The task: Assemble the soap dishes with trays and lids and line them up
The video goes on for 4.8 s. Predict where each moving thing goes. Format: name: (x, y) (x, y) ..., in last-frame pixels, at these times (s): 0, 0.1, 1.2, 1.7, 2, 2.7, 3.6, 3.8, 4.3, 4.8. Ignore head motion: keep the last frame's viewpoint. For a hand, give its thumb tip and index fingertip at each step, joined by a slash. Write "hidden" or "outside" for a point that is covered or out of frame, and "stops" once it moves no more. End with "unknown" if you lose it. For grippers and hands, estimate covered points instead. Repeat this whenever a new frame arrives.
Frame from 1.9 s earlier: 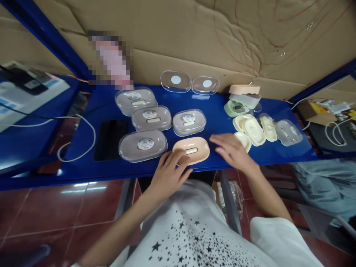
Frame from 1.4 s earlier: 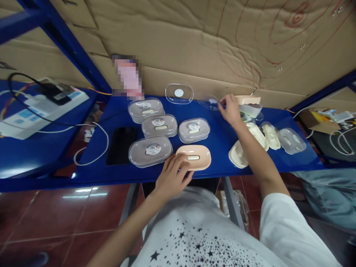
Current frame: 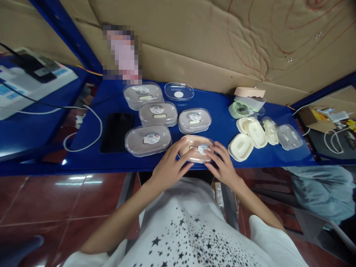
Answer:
peach soap dish: (196, 150) (195, 149) (190, 150) (194, 148) (211, 140) (223, 108) stops
clear lid with sticker: (198, 148) (197, 148) (192, 148) (196, 146) (212, 139) (224, 105) stops
clear lid with sticker: (179, 91) (179, 91) (179, 91) (179, 91) (179, 91) (175, 88) (191, 142) (192, 144) (189, 140) (189, 137)
cream oval tray: (241, 147) (241, 147) (241, 147) (241, 147) (241, 147) (241, 147) (228, 149) (217, 151) (212, 148) (212, 148)
cream oval tray: (256, 133) (256, 133) (256, 133) (256, 133) (256, 133) (256, 133) (256, 133) (256, 133) (255, 135) (249, 150)
left hand: (190, 162)/(196, 149) (190, 161)/(193, 146) (189, 160)/(188, 144) (190, 160)/(191, 145) (189, 160)/(191, 146) (187, 160)/(189, 153) (187, 159)/(192, 151) (187, 159)/(191, 154) (186, 157)/(191, 150) (188, 152)/(191, 145)
right hand: (205, 164)/(206, 151) (205, 163)/(202, 149) (201, 160)/(196, 147) (205, 161)/(203, 148) (218, 151)/(218, 137) (185, 95)/(183, 94) (221, 163)/(220, 150) (206, 167)/(209, 149) (251, 146)/(251, 141) (256, 144)/(251, 137)

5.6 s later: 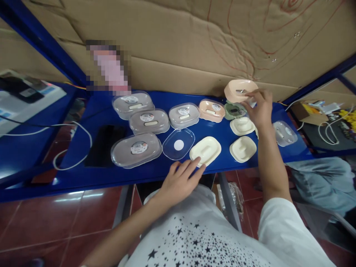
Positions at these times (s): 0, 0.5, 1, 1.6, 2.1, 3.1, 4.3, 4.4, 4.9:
peach soap dish: (212, 111) (212, 111) (212, 111) (212, 111) (212, 111) (212, 111) (209, 109) (209, 109) (212, 101)
clear lid with sticker: (213, 108) (213, 108) (213, 108) (213, 108) (213, 108) (213, 108) (210, 106) (209, 106) (213, 98)
clear lid with sticker: (179, 144) (179, 144) (179, 144) (211, 141) (208, 132) (189, 156) (198, 136) stops
peach soap dish: (241, 91) (204, 157) (197, 163) (189, 164) (188, 160) (190, 159) (198, 139) stops
gray soap dish with lid: (184, 116) (184, 116) (184, 116) (184, 116) (184, 116) (184, 116) (185, 98) stops
left hand: (196, 172)/(201, 164) (190, 171)/(191, 160) (189, 176)/(189, 171) (188, 177)/(180, 171) (183, 172)/(181, 158) (183, 174)/(178, 153) (159, 115)/(154, 100) (157, 124)/(153, 109) (149, 119)/(149, 107)
right hand: (240, 102)/(245, 96) (209, 173)/(203, 166) (207, 159)/(195, 153) (227, 137)/(222, 137) (209, 147)/(208, 132) (195, 172)/(188, 163) (197, 103)/(195, 93) (204, 106)/(205, 98) (204, 107)/(200, 98)

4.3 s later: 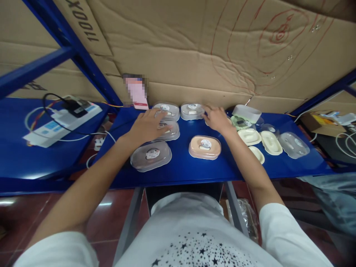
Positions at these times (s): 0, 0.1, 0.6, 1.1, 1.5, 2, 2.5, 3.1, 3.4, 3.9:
peach soap dish: (215, 120) (215, 120) (216, 113) stops
clear lid with sticker: (215, 118) (215, 118) (218, 111) stops
clear lid with sticker: (205, 145) (205, 145) (205, 145) (218, 133) (217, 125) stops
peach soap dish: (205, 148) (205, 148) (205, 148) (217, 135) (216, 127) stops
cream oval tray: (256, 155) (256, 155) (256, 155) (256, 155) (256, 155) (252, 157) (183, 156) (176, 153) (181, 155) hidden
cream oval tray: (249, 136) (249, 136) (249, 136) (249, 136) (249, 136) (249, 136) (247, 138) (212, 149) stops
gray soap dish: (247, 113) (247, 113) (247, 113) (247, 113) (247, 113) (247, 113) (247, 113) (245, 112) (248, 111) (179, 154)
gray soap dish with lid: (166, 131) (165, 130) (163, 126) (160, 124) stops
gray soap dish with lid: (151, 156) (151, 156) (151, 156) (180, 155) (192, 128) (190, 125) stops
left hand: (170, 126)/(167, 114) (169, 134)/(166, 121) (162, 129)/(163, 119) (180, 163)/(186, 154) (191, 133)/(198, 126) (196, 170)/(202, 157) (179, 171)/(183, 165) (166, 166)/(172, 162) (170, 168)/(176, 164) (175, 170)/(175, 154)
right hand: (203, 115)/(201, 107) (210, 118)/(211, 111) (210, 119)/(206, 111) (222, 140)/(217, 130) (221, 130)/(216, 121) (253, 163)/(252, 156) (237, 150)/(237, 141) (250, 115)/(250, 111) (245, 127)/(245, 121) (188, 166)/(182, 162)

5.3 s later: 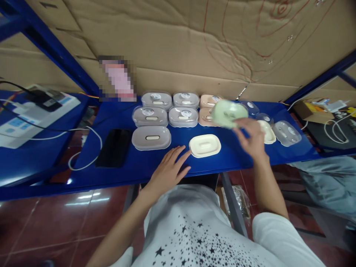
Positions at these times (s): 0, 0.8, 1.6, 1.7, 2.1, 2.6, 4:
cream oval tray: (268, 132) (268, 132) (268, 132) (268, 132) (268, 132) (268, 132) (262, 138)
green soap dish: (229, 113) (203, 137) (194, 137) (191, 136) (186, 135) stops
green soap dish: (233, 114) (233, 114) (233, 114) (233, 114) (233, 114) (236, 112) (226, 147)
clear lid with sticker: (244, 118) (244, 118) (244, 118) (244, 118) (241, 134) (218, 139) (174, 162)
left hand: (188, 168)/(191, 153) (188, 166)/(192, 151) (185, 164)/(190, 151) (185, 164)/(190, 151) (185, 164)/(190, 152) (221, 169)/(224, 152) (169, 179)/(171, 172)
right hand: (235, 128)/(233, 122) (208, 150)/(204, 141) (198, 149)/(193, 143) (195, 147)/(189, 140) (227, 139)/(232, 129) (238, 124)/(234, 116) (256, 145)/(257, 141)

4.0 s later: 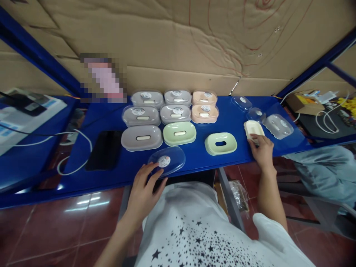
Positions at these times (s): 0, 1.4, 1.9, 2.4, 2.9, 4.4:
cream oval tray: (254, 132) (207, 146) hidden hidden hidden hidden
green soap dish: (221, 143) (220, 141) (211, 134) (208, 131) stops
clear lid with sticker: (167, 161) (170, 159) (171, 162) (171, 163) (138, 138) (137, 136)
left hand: (163, 178)/(164, 172) (175, 170)/(180, 158) (171, 175)/(172, 162) (169, 175)/(172, 163) (137, 149)/(141, 134) (147, 160)/(146, 147)
right hand: (249, 139)/(250, 135) (225, 155)/(220, 145) (211, 146)/(203, 138) (216, 141)/(213, 126) (214, 145)/(210, 135) (239, 117)/(247, 110)

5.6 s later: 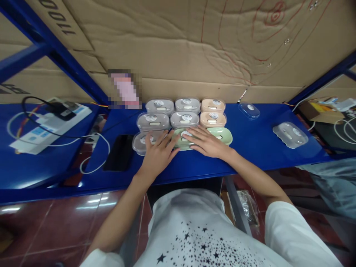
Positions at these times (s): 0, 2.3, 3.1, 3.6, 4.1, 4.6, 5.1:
clear lid with sticker: (249, 111) (216, 135) (218, 135) stops
gray scalloped soap dish: (290, 134) (290, 134) (290, 134) (290, 134) (290, 134) (288, 134) (264, 129)
right hand: (191, 148)/(182, 137) (222, 146)/(220, 132) (223, 146)/(222, 132) (224, 149)/(224, 134) (222, 151)/(222, 136) (281, 130)/(301, 123) (261, 135)/(273, 124)

